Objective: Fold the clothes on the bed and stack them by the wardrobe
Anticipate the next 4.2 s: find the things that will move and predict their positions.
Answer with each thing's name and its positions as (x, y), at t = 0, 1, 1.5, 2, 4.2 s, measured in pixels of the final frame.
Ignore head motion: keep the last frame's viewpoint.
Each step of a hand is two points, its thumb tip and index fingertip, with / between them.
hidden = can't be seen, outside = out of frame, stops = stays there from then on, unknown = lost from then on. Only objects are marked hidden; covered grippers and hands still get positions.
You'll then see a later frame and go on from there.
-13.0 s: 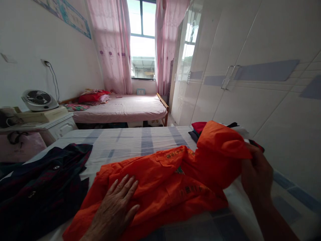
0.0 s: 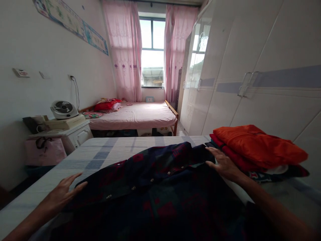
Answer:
dark navy and red patterned shirt: (158, 191) (158, 192) (148, 167) (156, 183) (163, 208)
right hand: (208, 162)/(205, 150) (198, 156)/(197, 154) (198, 119)/(195, 118) unknown

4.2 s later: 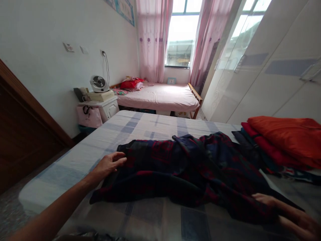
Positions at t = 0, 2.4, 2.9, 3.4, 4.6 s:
dark navy and red patterned shirt: (183, 171) (161, 80) (180, 158) (183, 159) (184, 142)
right hand: (271, 211)/(257, 199) outside/(280, 19) (268, 180)/(260, 181) (255, 172)/(251, 173) (254, 124)/(245, 127)

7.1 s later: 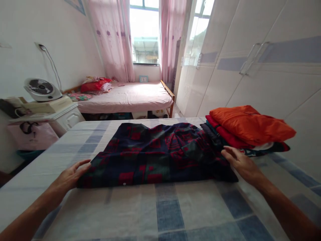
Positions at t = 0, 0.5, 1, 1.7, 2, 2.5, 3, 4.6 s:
dark navy and red patterned shirt: (158, 155) (158, 155) (157, 176) (155, 169) (156, 166) (155, 167) (163, 165) (168, 173)
left hand: (94, 159)/(93, 159) (89, 164)/(87, 155) (76, 202)/(83, 185) (118, 142)/(116, 140) (115, 138)/(115, 140) (111, 145)/(106, 146) (124, 154)/(128, 147) (138, 149)/(136, 146)
right hand: (222, 153)/(221, 149) (234, 157)/(229, 156) (238, 183)/(233, 175) (195, 146)/(192, 141) (193, 149)/(190, 146) (193, 150)/(190, 147) (209, 160)/(204, 158) (220, 184)/(214, 181)

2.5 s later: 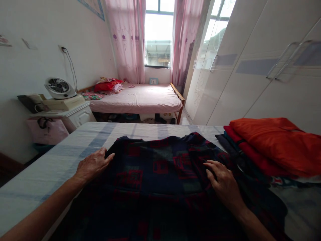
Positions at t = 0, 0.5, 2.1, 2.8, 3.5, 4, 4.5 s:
dark navy and red patterned shirt: (160, 186) (171, 189) (176, 201) (168, 201) (167, 204) (164, 192) (165, 195)
left hand: (113, 153)/(108, 153) (126, 168)/(131, 158) (142, 165)/(140, 158) (93, 212)/(104, 181) (123, 198)/(128, 181) (195, 178)/(189, 177) (140, 203)/(144, 181)
right hand: (208, 170)/(204, 165) (236, 194)/(227, 188) (251, 231)/(241, 223) (266, 232)/(256, 223) (267, 232)/(256, 222) (244, 217)/(241, 216) (235, 226)/(228, 219)

